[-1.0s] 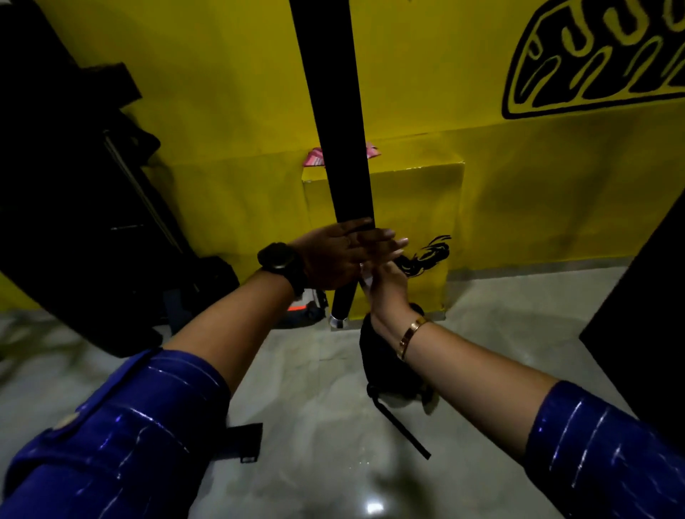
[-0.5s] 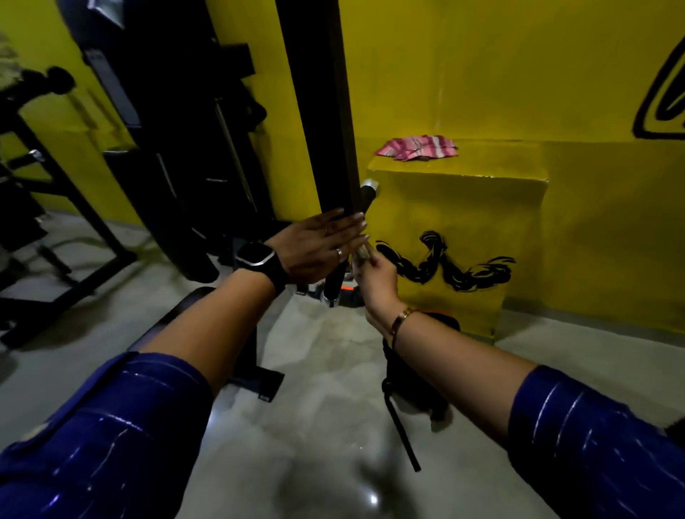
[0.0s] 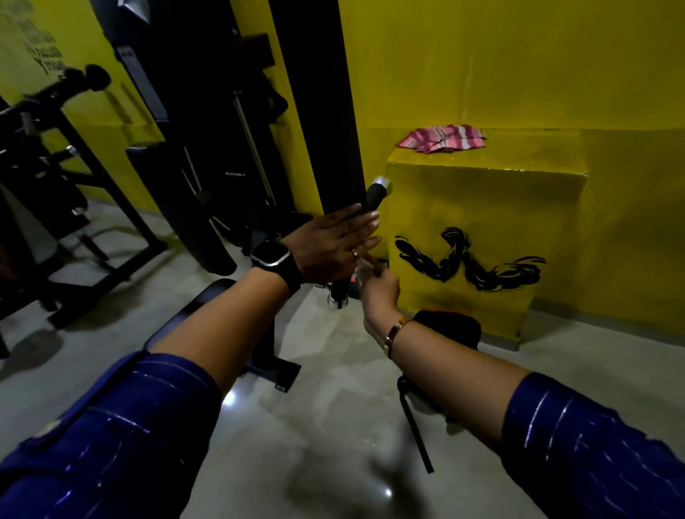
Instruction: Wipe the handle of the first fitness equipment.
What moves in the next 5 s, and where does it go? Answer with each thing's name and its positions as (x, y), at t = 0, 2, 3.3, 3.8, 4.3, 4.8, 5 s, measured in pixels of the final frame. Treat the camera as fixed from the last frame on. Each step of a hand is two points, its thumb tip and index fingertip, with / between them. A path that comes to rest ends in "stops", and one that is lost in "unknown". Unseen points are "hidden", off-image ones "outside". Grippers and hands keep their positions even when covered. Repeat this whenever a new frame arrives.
white cleaning wipe: (356, 274) hidden (336, 308) (336, 308) (343, 294) (351, 281) (356, 272)
left hand: (351, 242)/(364, 221) (362, 228)/(373, 204) (363, 226)/(375, 201) (362, 228)/(374, 203) (357, 232)/(376, 203) (361, 229)/(377, 202) (365, 226)/(374, 203)
right hand: (366, 271)/(361, 267) (330, 320)/(346, 296) (364, 277)/(327, 304) (341, 305)/(330, 304) (346, 298)/(342, 280) (343, 287)/(340, 284) (354, 261)/(345, 253)

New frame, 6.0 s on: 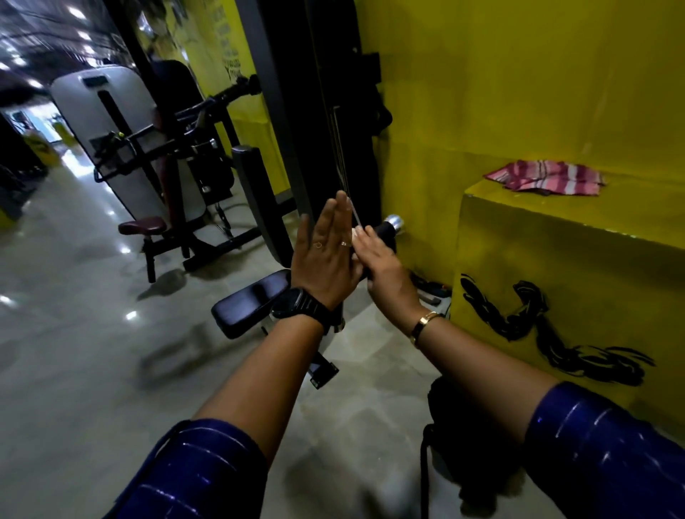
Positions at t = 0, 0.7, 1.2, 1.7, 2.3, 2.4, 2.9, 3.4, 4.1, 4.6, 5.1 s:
white cleaning wipe: (355, 233) (382, 220) (381, 215) (374, 232) (366, 232) (364, 232) (358, 233) (379, 237) (406, 242) (388, 216) hidden
right hand: (375, 266)/(356, 229) (408, 241)/(387, 218) (409, 240)/(385, 212) (386, 232)/(371, 223) (373, 239)/(349, 216) (380, 253)/(349, 230) (382, 251)/(360, 234) (423, 259)/(405, 227) (415, 222)/(396, 229) (393, 197)/(384, 222) (374, 208)/(372, 227)

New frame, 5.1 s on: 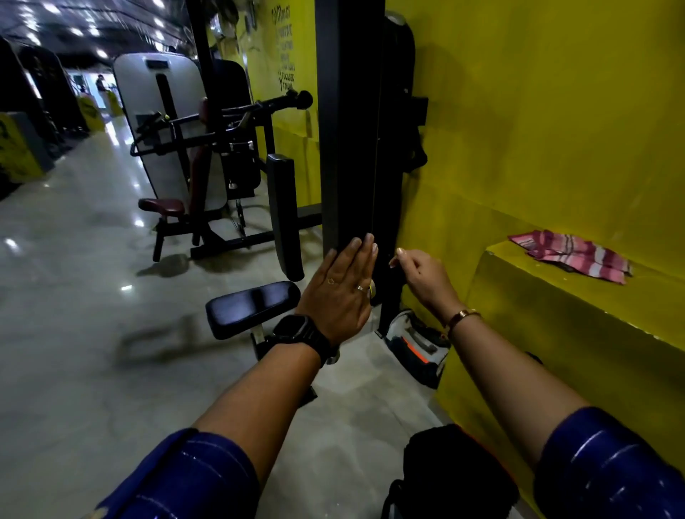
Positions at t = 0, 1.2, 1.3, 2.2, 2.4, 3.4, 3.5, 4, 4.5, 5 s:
white cleaning wipe: hidden (380, 263) (382, 267) (399, 300) (381, 318) (418, 280) (420, 261) (418, 261) (374, 300) (352, 338)
left hand: (368, 286)/(372, 239) (369, 284)/(376, 241) (371, 284)/(376, 239) (369, 285)/(373, 239) (369, 285)/(374, 240) (367, 285)/(372, 239) (367, 284)/(372, 240) (369, 284)/(373, 240) (368, 290)/(372, 245) (287, 306)/(298, 275)
right hand: (398, 249)/(391, 266) (387, 282)/(377, 264) (382, 290)/(374, 267) (402, 312)/(406, 285) (382, 309)/(380, 300) (423, 276)/(414, 266) (430, 268)/(422, 258) (421, 273)/(417, 254) (373, 305)/(376, 274) (349, 353)/(360, 325)

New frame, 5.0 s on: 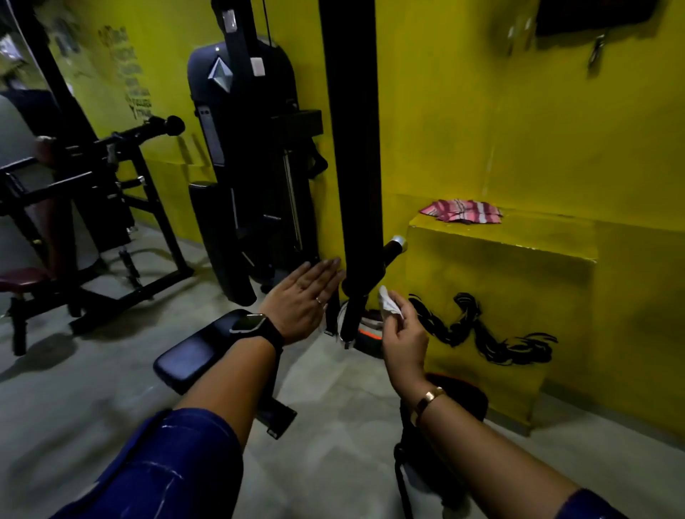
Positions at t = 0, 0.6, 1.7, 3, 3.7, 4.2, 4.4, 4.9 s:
white cleaning wipe: (390, 303) hidden hidden (348, 323) (337, 311) (329, 303) (336, 255) (383, 223)
left hand: (325, 299)/(342, 264) (324, 287)/(352, 278) (348, 288)/(361, 280) (353, 279)/(362, 254) (367, 280)/(372, 249) (373, 258)/(379, 221) (398, 233)/(421, 229) (410, 225)/(428, 245)
right hand: (392, 315)/(392, 291) (354, 331)/(344, 314) (342, 324)/(348, 310) (332, 337)/(345, 329) (328, 321)/(346, 319) (331, 307)/(331, 301) (332, 256)/(345, 249) (378, 240)/(379, 227)

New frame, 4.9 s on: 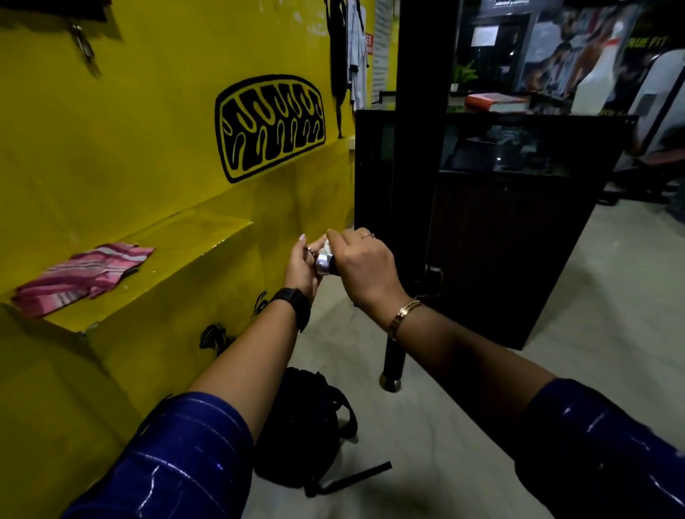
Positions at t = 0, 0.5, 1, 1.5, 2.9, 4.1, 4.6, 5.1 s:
white cleaning wipe: (326, 244) (335, 253) (343, 262) (315, 266) (333, 279) (366, 301) (323, 258) (316, 266)
left hand: (308, 237)/(331, 241) (315, 242)/(334, 241) (312, 245)/(334, 245) (292, 246)/(320, 245) (321, 235)/(346, 232) (332, 242)/(335, 230) (274, 240)/(315, 231) (261, 240)/(301, 233)
right hand: (340, 262)/(338, 247) (355, 284)/(348, 263) (363, 284)/(349, 257) (331, 274)/(321, 250) (344, 273)/(345, 259) (371, 313)/(364, 301) (335, 280)/(322, 262) (332, 265)/(322, 252)

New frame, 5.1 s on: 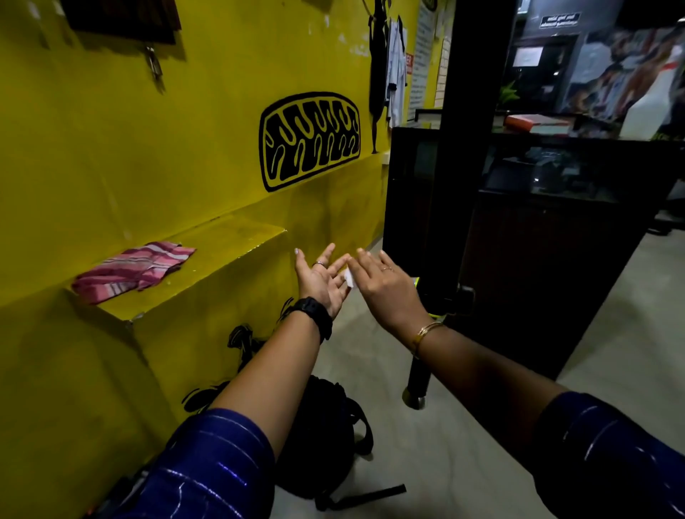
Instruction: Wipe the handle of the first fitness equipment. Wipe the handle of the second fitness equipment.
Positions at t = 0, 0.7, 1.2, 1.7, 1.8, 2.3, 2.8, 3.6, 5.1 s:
white cleaning wipe: (349, 277) (350, 272) (353, 262) (400, 266) (395, 275) (339, 270) (304, 288) outside hidden
left hand: (299, 249)/(336, 244) (305, 250)/(339, 250) (308, 254)/(347, 254) (349, 249)/(369, 252) (350, 251)/(369, 254) (300, 251)/(344, 264) (285, 301)/(290, 270) outside unknown
right hand: (365, 277)/(355, 263) (346, 279)/(353, 264) (363, 298)/(351, 290) (396, 290)/(403, 259) (388, 289)/(395, 265) (345, 264)/(331, 267) (309, 268)/(299, 280) outside unknown

